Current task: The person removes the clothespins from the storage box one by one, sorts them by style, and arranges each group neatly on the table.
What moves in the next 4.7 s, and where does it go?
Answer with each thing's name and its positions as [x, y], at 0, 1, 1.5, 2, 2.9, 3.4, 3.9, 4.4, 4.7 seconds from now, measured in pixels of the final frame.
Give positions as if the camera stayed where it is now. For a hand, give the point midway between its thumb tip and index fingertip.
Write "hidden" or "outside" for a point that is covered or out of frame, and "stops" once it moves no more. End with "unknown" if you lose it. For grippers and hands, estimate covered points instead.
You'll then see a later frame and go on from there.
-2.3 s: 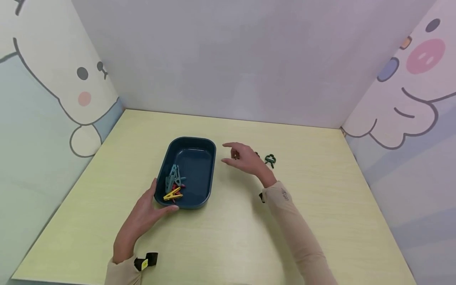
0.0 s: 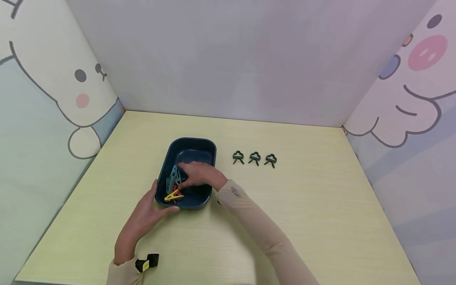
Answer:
gray-teal clothespin: [179, 178] [179, 180] [179, 179] [181, 178] [189, 168] [201, 162] [220, 164] [232, 172] [236, 175]
right hand: [175, 177] [175, 178] [176, 177] [179, 174] [188, 165] [201, 159] [221, 160] [233, 169] [237, 173]

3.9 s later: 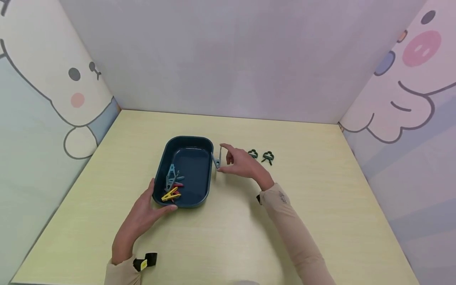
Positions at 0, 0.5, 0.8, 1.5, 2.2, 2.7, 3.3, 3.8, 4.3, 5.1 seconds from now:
gray-teal clothespin: [217, 162] [230, 170] [233, 172] [236, 176] stops
right hand: [218, 158] [230, 167] [235, 170] [237, 175] [237, 176] [225, 167] [198, 166] [181, 168] [172, 175] [171, 185]

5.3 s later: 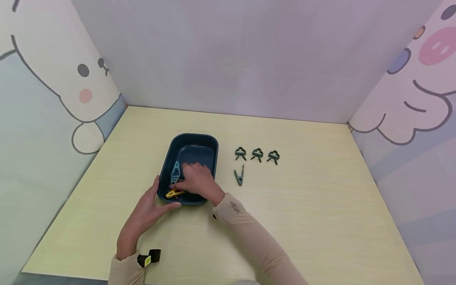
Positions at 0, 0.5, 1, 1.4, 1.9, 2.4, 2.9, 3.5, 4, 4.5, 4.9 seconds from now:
gray-teal clothespin: [174, 180] [174, 180] [173, 180] [172, 180] [172, 180] [172, 180] [172, 180] [174, 179] [178, 176] [189, 172] [198, 170]
right hand: [175, 183] [175, 185] [174, 183] [174, 183] [173, 182] [172, 183] [173, 183] [175, 180] [179, 174] [190, 170] [199, 169]

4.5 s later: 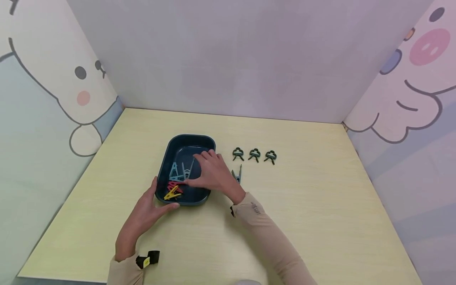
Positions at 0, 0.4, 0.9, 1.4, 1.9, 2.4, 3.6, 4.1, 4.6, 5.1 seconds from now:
gray-teal clothespin: [187, 172] [195, 170] [214, 169] [235, 168] [249, 172] [252, 176] stops
right hand: [188, 171] [197, 169] [215, 168] [237, 168] [251, 171] [254, 176] [246, 168] [218, 163] [191, 168] [174, 179]

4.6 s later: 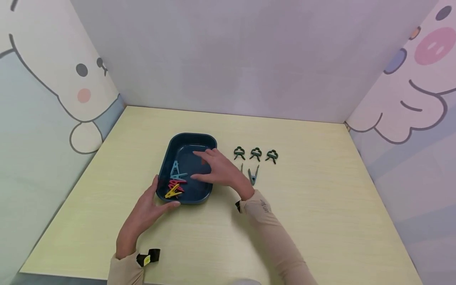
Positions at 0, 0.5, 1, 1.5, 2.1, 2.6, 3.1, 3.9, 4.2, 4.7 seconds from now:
yellow clothespin: [174, 192] [174, 192] [174, 192] [173, 192] [174, 190] [174, 188] [173, 185] [182, 176] [191, 170] [211, 167]
right hand: [192, 167] [175, 177] [172, 187] [174, 191] [175, 191] [175, 190] [175, 188] [187, 179] [196, 174] [215, 169]

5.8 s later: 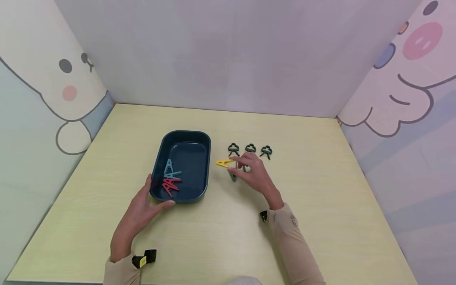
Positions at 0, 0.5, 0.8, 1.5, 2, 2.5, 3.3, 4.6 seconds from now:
yellow clothespin: [224, 164] [228, 170] [231, 176] [233, 186] [235, 193] [231, 198] [228, 201] [228, 201]
right hand: [229, 167] [233, 174] [235, 180] [237, 191] [238, 197] [237, 204] [235, 200] [182, 172]

